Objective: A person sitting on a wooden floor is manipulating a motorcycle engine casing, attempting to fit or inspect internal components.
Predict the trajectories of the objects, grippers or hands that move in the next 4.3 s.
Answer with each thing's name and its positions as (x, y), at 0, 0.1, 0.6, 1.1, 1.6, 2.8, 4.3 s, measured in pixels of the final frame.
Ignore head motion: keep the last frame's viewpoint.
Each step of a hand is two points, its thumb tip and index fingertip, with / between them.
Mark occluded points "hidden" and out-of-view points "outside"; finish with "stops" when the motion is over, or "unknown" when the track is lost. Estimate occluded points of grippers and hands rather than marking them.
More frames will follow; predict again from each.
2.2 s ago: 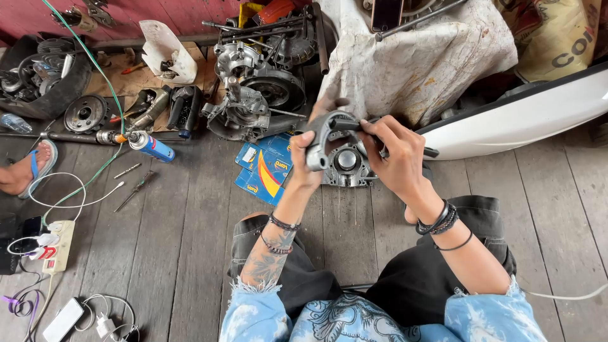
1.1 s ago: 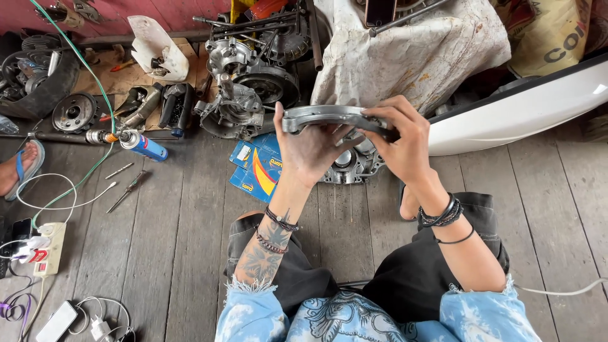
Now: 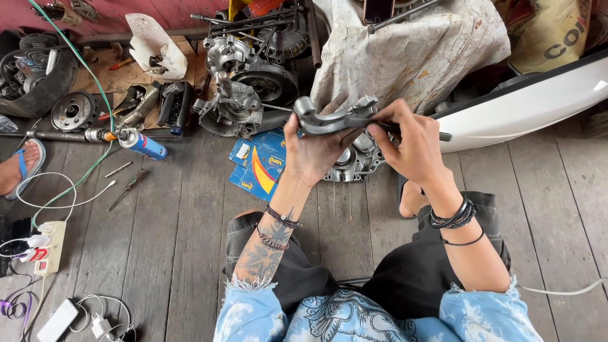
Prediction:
curved metal brake shoe: (333, 120) (338, 117) (342, 122) (345, 114) (335, 114) (334, 114) (346, 121)
long dark file with sandpaper: (395, 128) (398, 124) (385, 123) (375, 132) (375, 135) (379, 114) (397, 118)
left hand: (286, 113)/(343, 94) (296, 120)/(342, 94) (322, 139)/(348, 97) (313, 124)/(351, 99) (307, 124)/(348, 99) (307, 132)/(336, 94) (312, 135)/(355, 99)
right hand: (374, 124)/(380, 118) (371, 123)/(380, 119) (353, 130)/(364, 129) (347, 130)/(355, 130) (342, 129)/(352, 132) (357, 114)/(370, 114) (368, 119)/(381, 122)

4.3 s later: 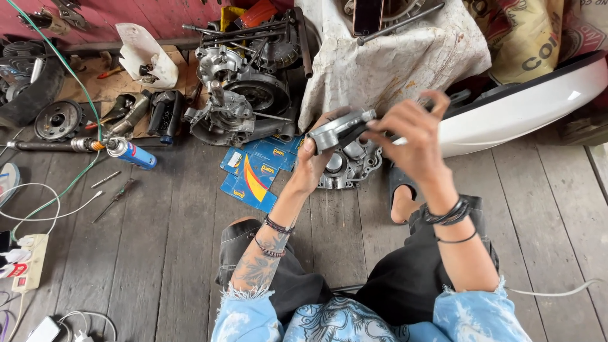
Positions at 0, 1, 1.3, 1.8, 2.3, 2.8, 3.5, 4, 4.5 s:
long dark file with sandpaper: (389, 125) (383, 121) (380, 127) (373, 149) stops
right hand: (362, 127)/(374, 130) (359, 129)/(369, 128) (351, 133)/(363, 133) (345, 147)/(353, 147) (343, 142)/(353, 146) (345, 142)/(355, 145) (347, 148)/(356, 155) stops

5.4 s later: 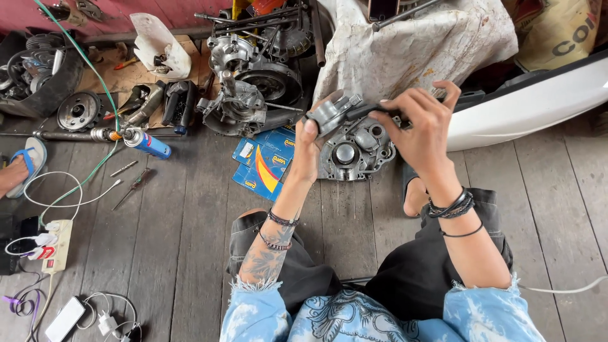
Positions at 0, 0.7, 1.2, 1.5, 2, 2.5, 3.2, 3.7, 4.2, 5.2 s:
curved metal brake shoe: (331, 114) (318, 117) (331, 118) (335, 120) (339, 129) (321, 125) (329, 122) (314, 124) (313, 135) (327, 138)
long dark file with sandpaper: (388, 111) (403, 111) (391, 113) (394, 114) (381, 127) (460, 89) (400, 90) (399, 144) (385, 126) (385, 124)
left hand: (313, 125)/(340, 94) (274, 107)/(335, 93) (316, 120)/(345, 95) (324, 130)/(343, 97) (331, 136)/(350, 100) (275, 125)/(342, 96) (302, 143)/(328, 82) (282, 161)/(296, 67) (316, 184)/(310, 73) (346, 190)/(311, 76)
right hand: (368, 109)/(382, 109) (380, 116)/(391, 109) (358, 120)/(382, 110) (358, 121)/(386, 111) (345, 139)/(368, 128) (431, 83)/(452, 81) (405, 100)/(401, 91) (389, 137)/(385, 107) (370, 121)/(377, 118) (367, 118)/(375, 116)

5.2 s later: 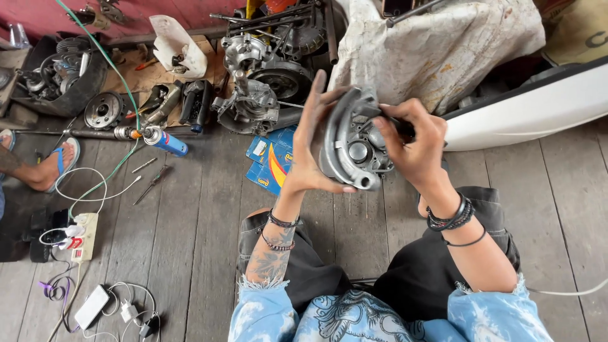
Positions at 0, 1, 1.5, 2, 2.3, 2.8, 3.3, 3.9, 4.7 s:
curved metal brake shoe: (335, 139) (329, 142) (337, 143) (336, 148) (333, 147) (343, 141) (333, 152) (344, 118) (336, 122)
long dark file with sandpaper: (397, 123) (396, 141) (432, 110) (410, 127) (405, 116) (427, 119) (467, 94) (391, 143) (403, 146)
left hand: (354, 192)/(320, 76) (356, 207)/(299, 75) (353, 199)/(308, 79) (343, 199)/(326, 84) (335, 169)/(326, 82) (336, 165)/(342, 87) (337, 203)/(320, 82) (376, 149)/(357, 110) (366, 144)/(337, 124)
right hand: (379, 118)/(388, 115) (380, 135)/(385, 125) (419, 100)/(426, 97) (394, 122)/(399, 115) (389, 120)/(397, 114) (359, 145)/(378, 131) (425, 93)/(443, 89) (357, 137)/(381, 148) (359, 145)/(391, 145)

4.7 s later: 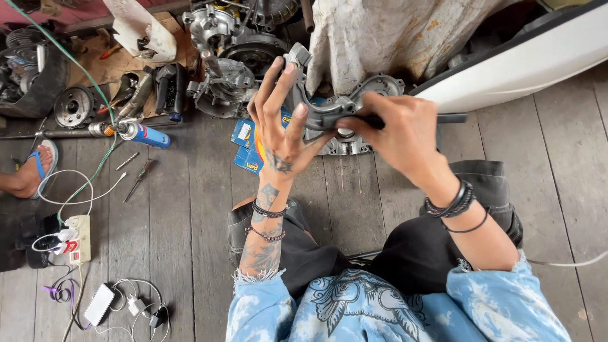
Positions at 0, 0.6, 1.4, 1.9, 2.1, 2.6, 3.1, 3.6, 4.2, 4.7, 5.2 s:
curved metal brake shoe: (304, 103) (312, 103) (325, 101) (315, 112) (307, 104) (310, 100) (301, 103) (292, 104) (285, 104) (291, 108) (296, 120)
long dark file with sandpaper: (385, 120) (378, 128) (383, 123) (394, 123) (409, 105) (388, 125) (385, 126) (408, 97) (410, 84) (384, 113) (368, 132)
left hand: (342, 123)/(302, 107) (354, 118)/(317, 101) (356, 121)/(349, 90) (358, 130)/(300, 83) (357, 135)/(264, 79) (346, 134)/(314, 101) (342, 131)/(276, 95) (343, 133)/(247, 85) (340, 137)/(250, 89) (292, 144)/(259, 56) (277, 94)/(295, 61)
right hand: (337, 123)/(372, 119) (335, 128)/(358, 125) (347, 116)/(366, 120) (356, 124)/(380, 123) (380, 105)/(400, 111) (356, 121)/(370, 125) (352, 120)/(368, 125) (384, 95)/(391, 99) (395, 90)/(405, 80) (351, 117)/(363, 115) (339, 125)/(344, 142)

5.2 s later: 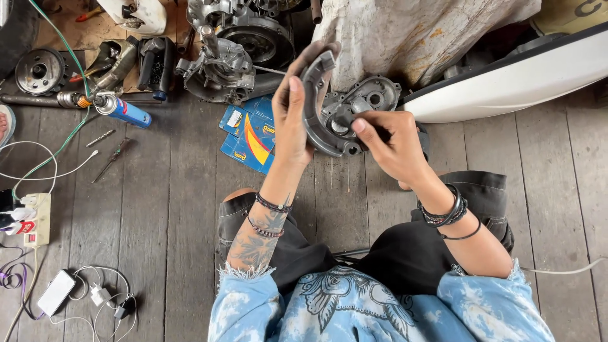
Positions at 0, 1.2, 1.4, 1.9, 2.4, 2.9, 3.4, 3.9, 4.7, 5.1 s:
curved metal brake shoe: (313, 111) (329, 135) (321, 130) (321, 123) (324, 122) (331, 120) (321, 116) stops
long dark file with sandpaper: (382, 131) (382, 124) (384, 150) (388, 147) (396, 138) (400, 141) (402, 143) (409, 138) stops
left hand: (299, 80)/(318, 48) (337, 88)/(367, 76) (333, 84)/(362, 73) (323, 79)/(350, 62) (315, 96)/(339, 87) (348, 98)/(323, 92) (325, 91)/(314, 84) (328, 94)/(320, 79) (324, 94)/(320, 77) (322, 92)/(318, 76)
right hand: (355, 121)/(355, 140) (364, 119)/(360, 123) (359, 157)/(351, 157) (367, 153)/(365, 153) (378, 136)/(361, 108) (385, 143)/(366, 114) (385, 146)/(360, 124) (389, 135)/(373, 125) (377, 151)/(363, 134) (373, 153)/(360, 133)

